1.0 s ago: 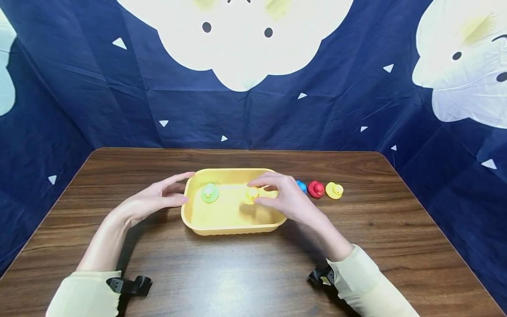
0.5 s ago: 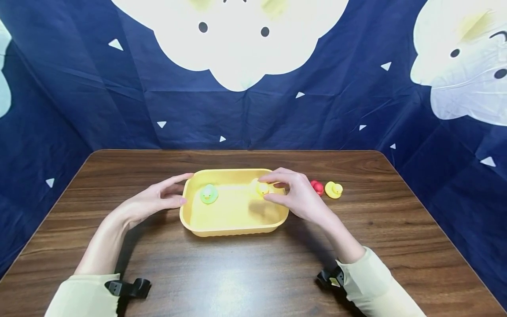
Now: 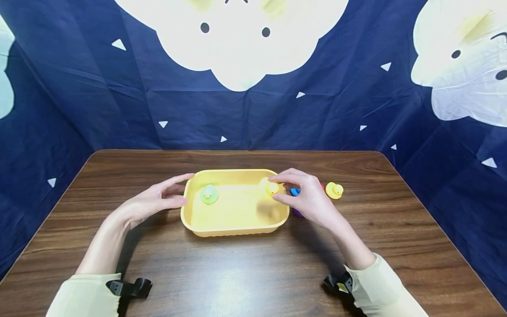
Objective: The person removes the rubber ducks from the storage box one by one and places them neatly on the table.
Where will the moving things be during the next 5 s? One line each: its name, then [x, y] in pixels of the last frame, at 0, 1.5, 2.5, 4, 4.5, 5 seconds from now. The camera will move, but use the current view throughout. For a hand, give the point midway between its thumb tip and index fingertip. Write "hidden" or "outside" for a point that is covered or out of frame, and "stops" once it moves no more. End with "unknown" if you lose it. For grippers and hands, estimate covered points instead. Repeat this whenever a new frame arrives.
yellow rubber duck: [269, 187] [311, 185] [323, 192] [322, 204] stops
right hand: [264, 189] [308, 186] [319, 193] [318, 205] stops

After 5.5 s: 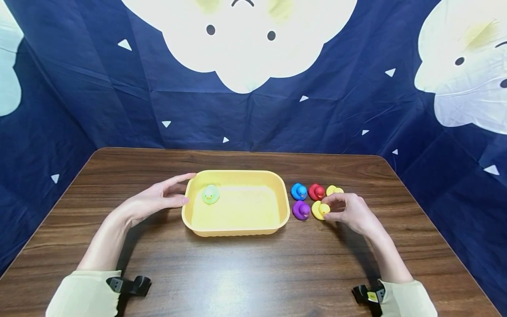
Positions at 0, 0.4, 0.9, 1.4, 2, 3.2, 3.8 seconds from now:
right hand: [316, 211] [316, 212] [316, 212] [321, 205] [330, 191] [289, 168] [258, 163]

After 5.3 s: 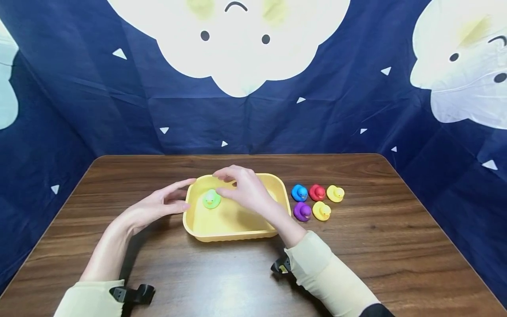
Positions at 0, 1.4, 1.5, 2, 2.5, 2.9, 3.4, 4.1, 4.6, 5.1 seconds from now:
green rubber duck: [212, 199] [211, 200] [211, 200] [211, 200] [211, 199] [213, 195] [222, 191] [247, 186] [259, 184] [270, 183]
right hand: [208, 183] [198, 199] [198, 199] [199, 200] [199, 198] [202, 195] [210, 192] [240, 187] [253, 185] [264, 185]

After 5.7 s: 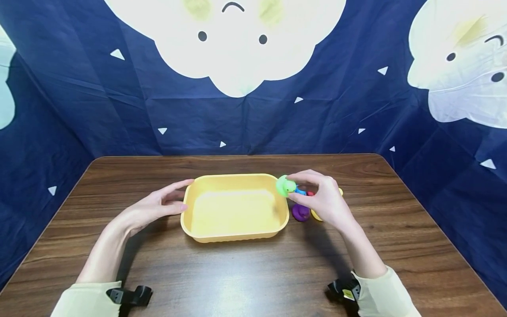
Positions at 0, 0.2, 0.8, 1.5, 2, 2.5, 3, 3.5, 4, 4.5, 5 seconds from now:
green rubber duck: [286, 186] [292, 187] [306, 190] [322, 197] [331, 196] [337, 198] [341, 200] [342, 203] [340, 208] [340, 211] hidden
right hand: [281, 188] [288, 190] [304, 191] [319, 198] [327, 198] [333, 199] [338, 201] [338, 204] [337, 209] [336, 212] unknown

